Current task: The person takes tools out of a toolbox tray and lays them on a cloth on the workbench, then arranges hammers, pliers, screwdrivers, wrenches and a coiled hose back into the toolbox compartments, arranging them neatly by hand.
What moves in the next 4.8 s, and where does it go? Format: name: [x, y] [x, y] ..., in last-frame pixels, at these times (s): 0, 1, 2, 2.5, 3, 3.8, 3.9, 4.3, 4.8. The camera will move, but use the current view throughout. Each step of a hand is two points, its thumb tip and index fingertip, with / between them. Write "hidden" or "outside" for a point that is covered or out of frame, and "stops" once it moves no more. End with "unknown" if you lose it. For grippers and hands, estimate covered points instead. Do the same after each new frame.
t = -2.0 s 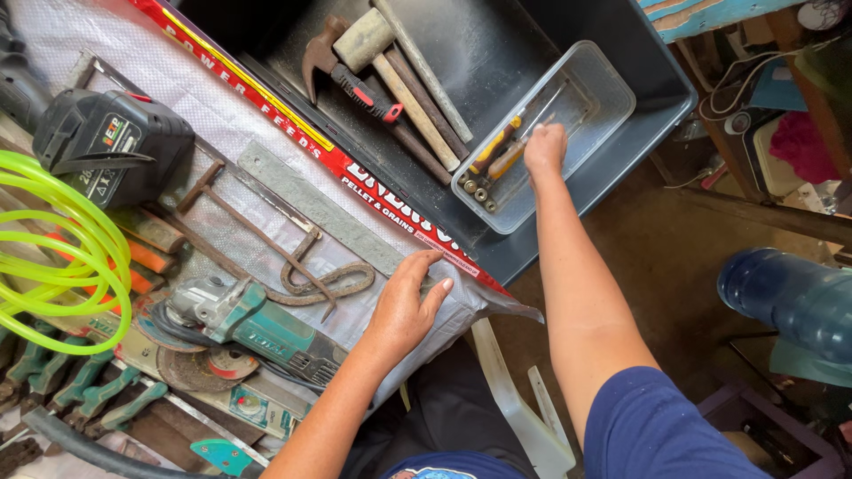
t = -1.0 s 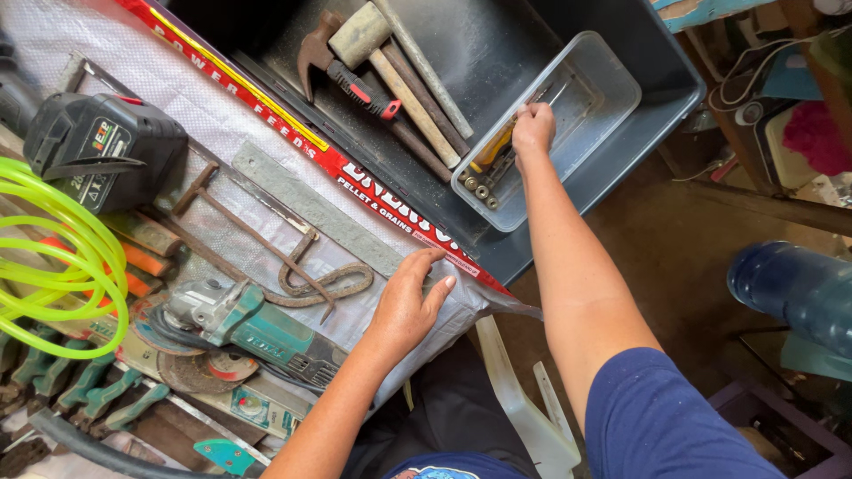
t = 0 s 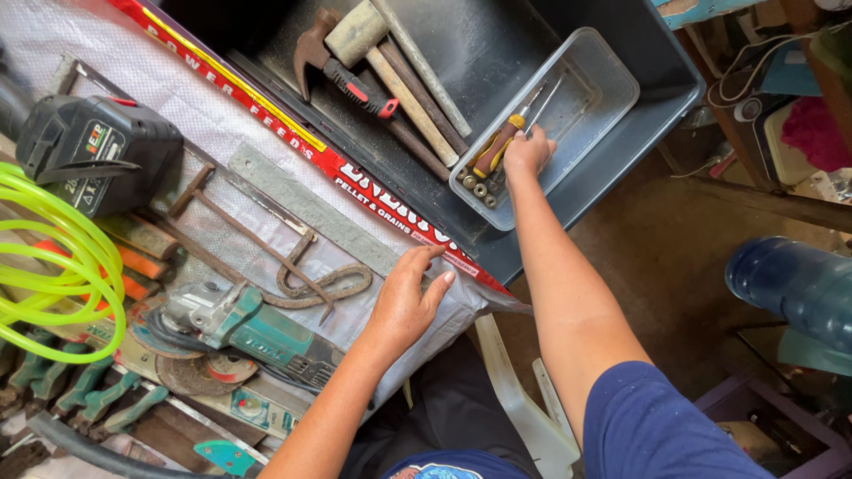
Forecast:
left hand: [449, 276]/[441, 247] [357, 267]/[274, 213] outside outside outside outside outside outside outside
right hand: [519, 135]/[533, 131] [382, 156]/[429, 97] outside outside outside outside outside outside outside

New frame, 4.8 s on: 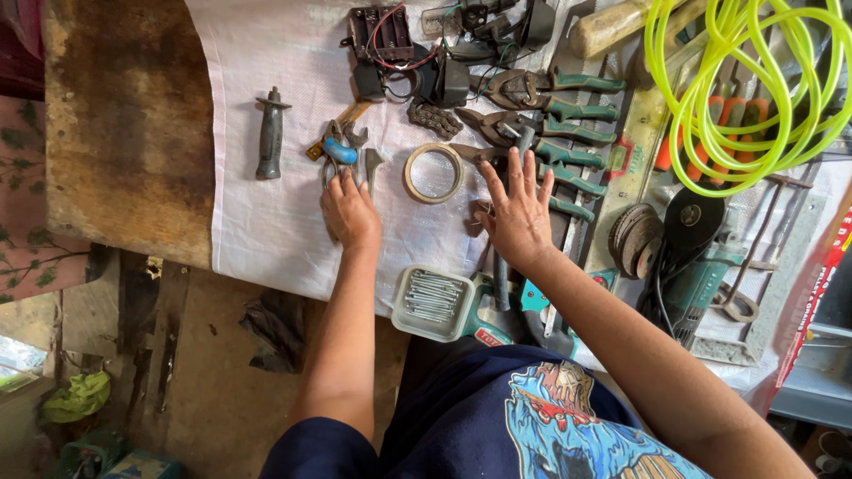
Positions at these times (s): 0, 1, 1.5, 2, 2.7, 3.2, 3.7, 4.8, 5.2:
dark open-end wrench: [371, 176] [423, 182] hidden hidden [445, 218] [604, 239] [847, 345] [803, 378] [832, 386]
silver open-end wrench: [358, 152] [413, 172] [408, 194] [408, 194] [453, 215] [636, 238] outside [833, 387] outside
silver metal pliers: [333, 162] [333, 162] [354, 179] [361, 190] [392, 211] [569, 193] outside outside outside
left hand: [369, 182]/[345, 167] [393, 201]/[388, 193] [373, 186]/[353, 185] [382, 205]/[363, 206] [403, 226]/[393, 221] [586, 216]/[576, 210] outside outside outside
right hand: [481, 214]/[486, 162] [419, 241]/[426, 186] [425, 234]/[418, 188] [424, 234]/[416, 191] [461, 270]/[461, 221] [594, 273]/[599, 233] [822, 344]/[833, 323] [780, 373]/[776, 377] [823, 389]/[809, 385]

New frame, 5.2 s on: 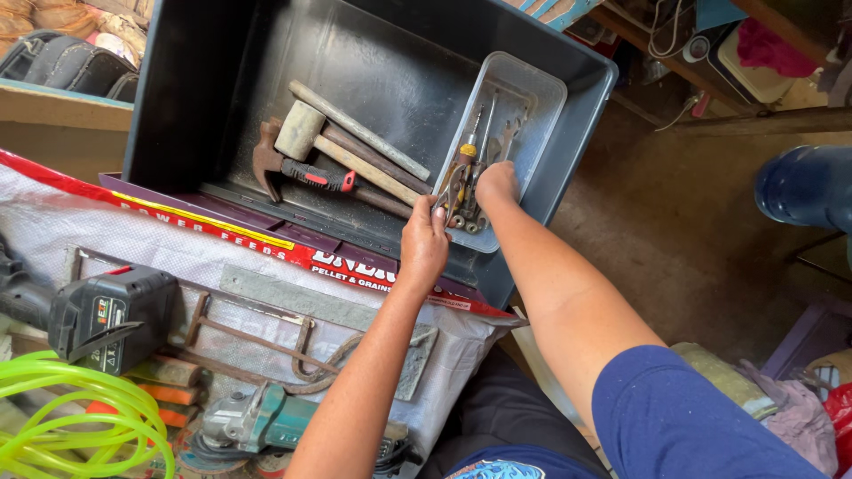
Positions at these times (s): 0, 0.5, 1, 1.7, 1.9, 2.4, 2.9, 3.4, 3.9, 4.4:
silver metal pliers: [451, 190] [459, 186] [472, 184] [478, 183] [479, 181] [477, 184] [499, 177] [501, 170] hidden hidden
left hand: [441, 207]/[441, 201] [447, 204]/[447, 200] [462, 201]/[461, 198] [462, 194]/[461, 193] [463, 196]/[462, 195] [473, 196]/[472, 194] [475, 209]/[472, 201] [467, 210]/[464, 196] [448, 224]/[436, 182] [325, 336]/[251, 310]
right hand: [501, 170]/[501, 171] [499, 173]/[492, 186] [497, 172]/[502, 171] [507, 167]/[514, 168] [510, 160]/[512, 167] [488, 160]/[483, 179] [498, 174]/[506, 171] [496, 179]/[511, 156] [456, 201]/[486, 162] [326, 281]/[334, 224]

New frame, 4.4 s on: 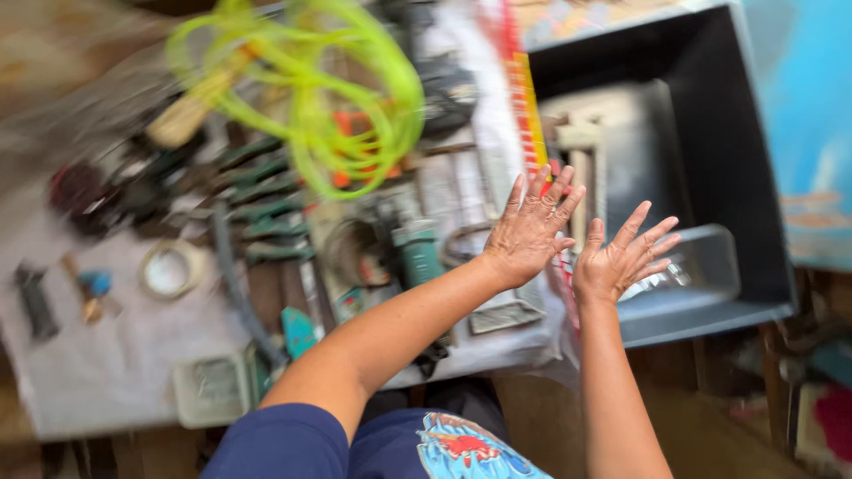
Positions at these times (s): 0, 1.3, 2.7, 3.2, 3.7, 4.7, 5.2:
stubby blue-handled tool: [96, 283] [96, 283] [96, 283] [96, 283] [96, 283] [87, 248] [117, 224]
yellow utility knife: [83, 289] [83, 289] [83, 289] [83, 289] [62, 242] [81, 245] [111, 210]
left hand: [572, 246]/[581, 187] [215, 215]/[180, 179] [128, 246]/[84, 222] [109, 250]/[77, 242] [94, 254]/[64, 254] [122, 240]/[101, 252] [154, 216]/[130, 217]
right hand: [594, 222]/[647, 205] [224, 215]/[217, 164] [144, 249]/[120, 200] [166, 249]/[148, 200] [192, 249]/[178, 201] [183, 259]/[164, 210] [189, 243]/[171, 191]

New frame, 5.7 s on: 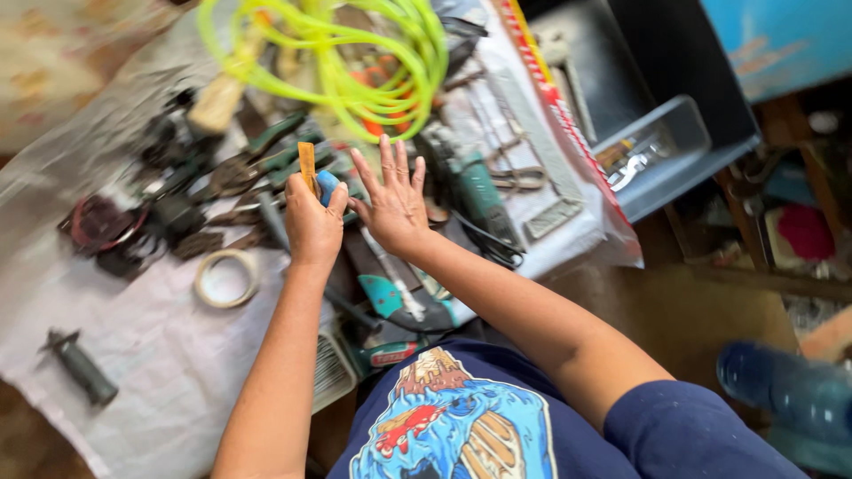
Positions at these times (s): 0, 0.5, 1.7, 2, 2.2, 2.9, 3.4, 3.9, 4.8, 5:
stubby blue-handled tool: [329, 188] [478, 156] [667, 175] [655, 163] [651, 163] [650, 147] stops
yellow utility knife: [309, 170] [462, 135] hidden hidden hidden [615, 182] [605, 185] [602, 172] stops
left hand: [345, 185]/[315, 183] [490, 157]/[460, 151] [644, 181]/[645, 180] [643, 184]/[647, 178] [638, 184]/[649, 172] [601, 205]/[598, 198] [613, 199]/[614, 196] [618, 183]/[621, 148] [503, 139]/[472, 94] [441, 160]/[397, 119]
right hand: [351, 201]/[355, 149] [485, 158]/[464, 168] [657, 175]/[655, 177] [652, 163]/[648, 167] [649, 167]/[651, 167] [622, 171]/[625, 184] [625, 171]/[624, 172] [627, 154]/[650, 156] [517, 106]/[549, 74] [467, 122]/[492, 83]

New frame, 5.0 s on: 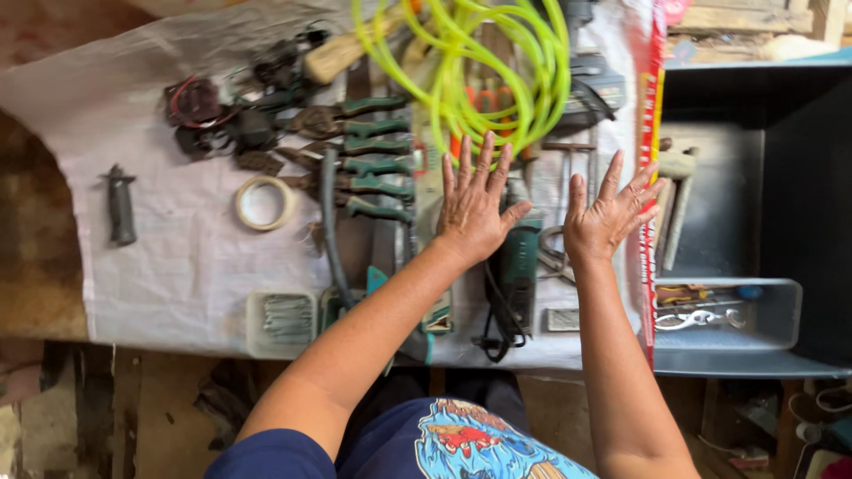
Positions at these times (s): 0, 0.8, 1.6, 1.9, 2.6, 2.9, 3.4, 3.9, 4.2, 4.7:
short grey rubber hose: [329, 233] [321, 245] [249, 215] [207, 220] [174, 255] [163, 255] stops
small brown triangular pad: [314, 238] [314, 238] [314, 238] [314, 238] [305, 246] [315, 246] [320, 232] [337, 218] [413, 216] [554, 254]
left hand: [531, 204]/[508, 142] [337, 216]/[307, 180] [271, 196]/[266, 185] [235, 206]/[223, 184] [214, 231]/[189, 210] [245, 235]/[228, 211] [273, 233]/[269, 214] [315, 222]/[319, 209] [379, 224]/[379, 190] [531, 270]/[555, 235]
right hand: [575, 177]/[622, 150] [362, 215]/[383, 166] [333, 224]/[345, 177] [305, 223]/[310, 175] [296, 251]/[299, 219] [304, 242]/[313, 232] [308, 231]/[319, 218] [330, 221]/[345, 209] [403, 221]/[419, 208] [547, 255]/[565, 250]

